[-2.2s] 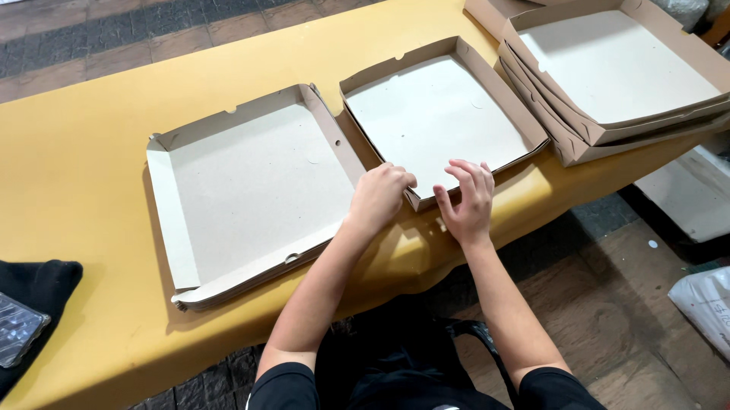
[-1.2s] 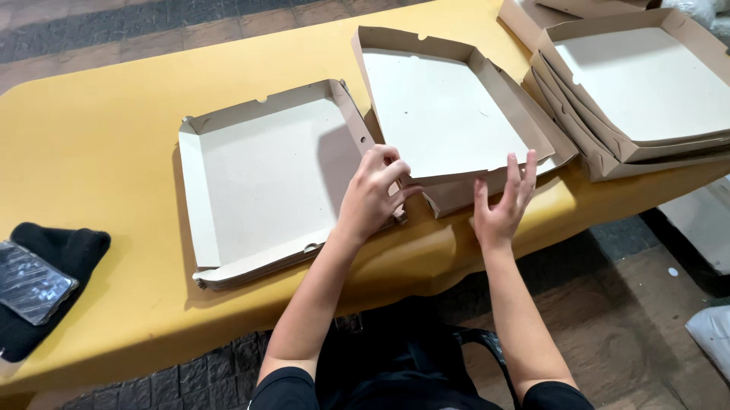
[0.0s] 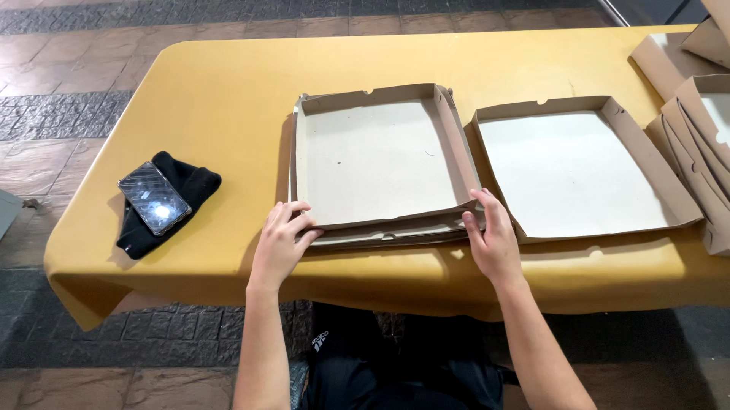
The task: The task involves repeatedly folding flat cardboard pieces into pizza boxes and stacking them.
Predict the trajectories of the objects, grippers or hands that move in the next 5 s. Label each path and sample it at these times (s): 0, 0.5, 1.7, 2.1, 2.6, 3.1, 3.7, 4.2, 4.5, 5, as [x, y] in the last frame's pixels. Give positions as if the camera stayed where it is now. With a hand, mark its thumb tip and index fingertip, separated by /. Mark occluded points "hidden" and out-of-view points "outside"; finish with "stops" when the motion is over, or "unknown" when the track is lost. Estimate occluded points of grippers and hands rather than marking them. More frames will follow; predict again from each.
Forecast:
brown cardboard pizza box tray with white inside: [380, 158] [378, 160] [373, 164] [372, 167] [366, 169] [369, 169] [367, 170] [359, 168] [376, 172] [363, 177]
left hand: [322, 231]/[313, 231] [413, 229]/[406, 220] [424, 207]/[422, 201] [317, 207]/[324, 205] [286, 219]/[298, 222] [301, 214]/[307, 214] [280, 203]/[297, 206] [294, 220]/[293, 221] [334, 236]/[338, 233] [426, 247]/[439, 242]
right hand: [464, 214]/[472, 192] [463, 217]/[464, 202] [470, 214]/[476, 205] [397, 229]/[398, 218] [309, 245]/[302, 225] [314, 246]/[303, 227] [321, 241]/[314, 239] [363, 232]/[365, 220] [392, 240]/[407, 217] [433, 261]/[466, 222]

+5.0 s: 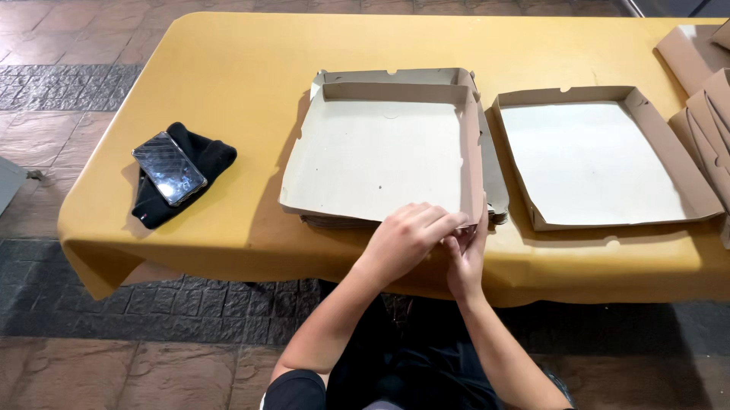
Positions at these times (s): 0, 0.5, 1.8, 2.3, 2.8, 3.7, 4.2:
brown cardboard pizza box tray with white inside: [384, 154] [413, 148] [382, 142] [393, 142] stops
left hand: [447, 226]/[462, 220] [348, 197]/[377, 183] [446, 213]/[454, 202] [476, 198]/[475, 198] [475, 194]/[478, 190] [373, 184]/[374, 184] [304, 191]/[324, 192]
right hand: [450, 241]/[485, 205] [500, 199]/[529, 177] [467, 200]/[467, 178] [484, 195]/[484, 179] [482, 201]/[488, 193] [483, 202]/[487, 197] [351, 220]/[347, 207]

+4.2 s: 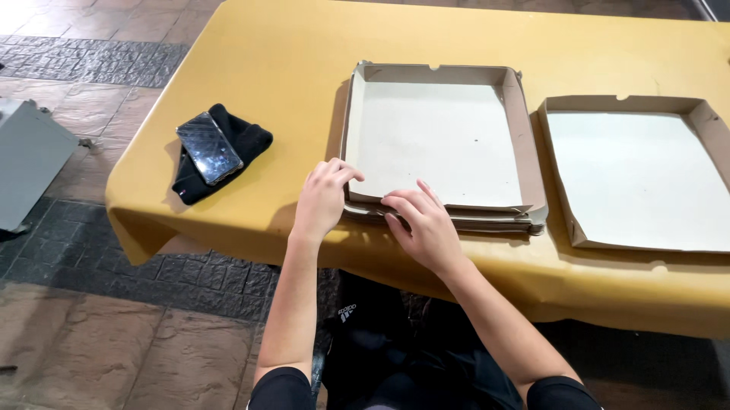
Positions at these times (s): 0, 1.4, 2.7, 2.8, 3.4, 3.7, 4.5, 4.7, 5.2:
left hand: [341, 181]/[360, 183] [390, 200]/[360, 175] [387, 197]/[360, 169] [388, 197]/[361, 168] [385, 165]/[372, 144] [408, 100]/[389, 81] [406, 84]/[385, 70] [405, 87]/[384, 72] [400, 87]/[382, 74]
right hand: [386, 214]/[383, 201] [489, 192]/[492, 179] [490, 204]/[502, 185] [491, 204]/[504, 184] [494, 166]/[505, 150] [471, 92]/[479, 73] [468, 84]/[487, 70] [467, 86]/[487, 72] [473, 83]/[482, 74]

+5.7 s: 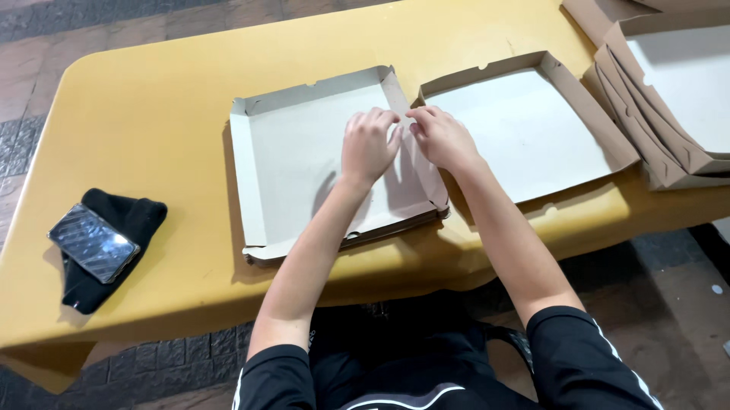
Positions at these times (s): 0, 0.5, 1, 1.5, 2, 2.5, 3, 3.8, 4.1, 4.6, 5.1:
brown cardboard pizza box tray with white inside: [521, 129] [521, 129] [526, 125] [481, 113] [372, 132] [329, 155] [324, 164] [323, 168] [323, 168] [325, 168] [322, 174]
left hand: [400, 130]/[398, 123] [515, 227]/[506, 205] [493, 199]/[496, 199] [437, 183]/[433, 182] [317, 213]/[319, 214] [280, 240]/[282, 240] [309, 244]/[300, 241] [415, 210]/[414, 207] [412, 206]/[412, 204] [373, 219]/[371, 215] [241, 243]/[253, 235]
right hand: [412, 127]/[410, 116] [545, 161]/[547, 151] [578, 165]/[577, 167] [575, 163]/[575, 155] [479, 169]/[473, 163] [426, 187]/[432, 188] [416, 197]/[417, 189] [419, 198]/[419, 178] [418, 198]/[420, 178] [431, 188]/[430, 176] [315, 244]/[305, 231]

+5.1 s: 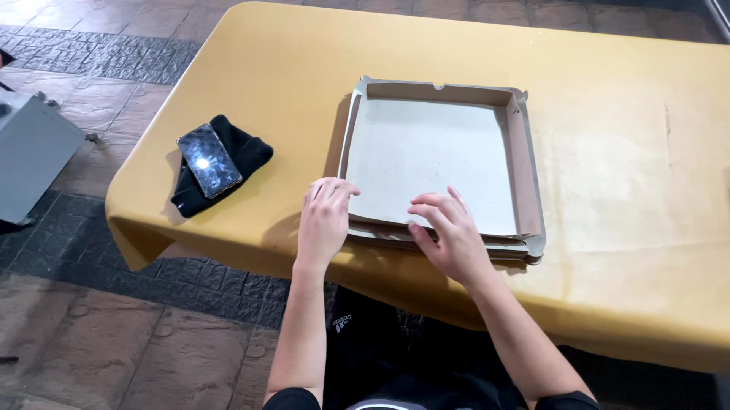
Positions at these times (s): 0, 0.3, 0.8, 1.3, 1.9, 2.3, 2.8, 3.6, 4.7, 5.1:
left hand: [345, 199]/[357, 196] [339, 198]/[344, 209] [353, 198]/[355, 201] [348, 198]/[355, 199] [361, 201]/[354, 194] [362, 222]/[357, 203] [373, 210]/[366, 192] [493, 102]/[507, 85] [507, 96]/[514, 92] [503, 95]/[511, 91]
right hand: [410, 225]/[408, 210] [356, 231]/[357, 213] [352, 231]/[349, 210] [351, 233]/[348, 211] [385, 241]/[385, 225] [461, 237]/[462, 217] [491, 239]/[489, 222] [516, 108]/[525, 92] [514, 101]/[517, 100] [514, 100]/[516, 99]

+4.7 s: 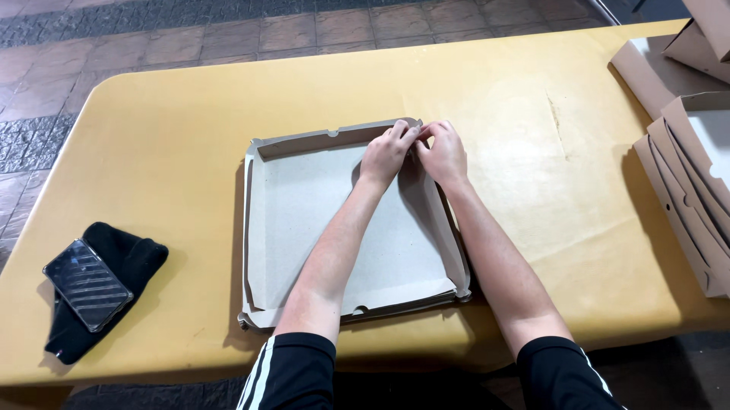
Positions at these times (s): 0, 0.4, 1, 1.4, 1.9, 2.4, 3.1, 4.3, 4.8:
brown cardboard pizza box tray with white inside: [348, 219] [347, 218] [346, 217] [346, 217] [346, 209] [351, 212] [354, 216] [351, 204] [350, 200]
left hand: [409, 138]/[415, 132] [405, 136]/[412, 130] [406, 140]/[407, 127] [402, 145]/[403, 126] [327, 151]/[327, 137] [262, 148]/[266, 141] [272, 144]/[271, 140] [293, 155]/[274, 142] [300, 157]/[274, 139]
right hand: [416, 142]/[419, 141] [417, 141]/[418, 139] [414, 145]/[416, 136] [418, 150]/[422, 135] [386, 159]/[392, 136] [304, 192]/[301, 171] [283, 197]/[282, 180] [367, 141]/[378, 120] [361, 138]/[375, 118]

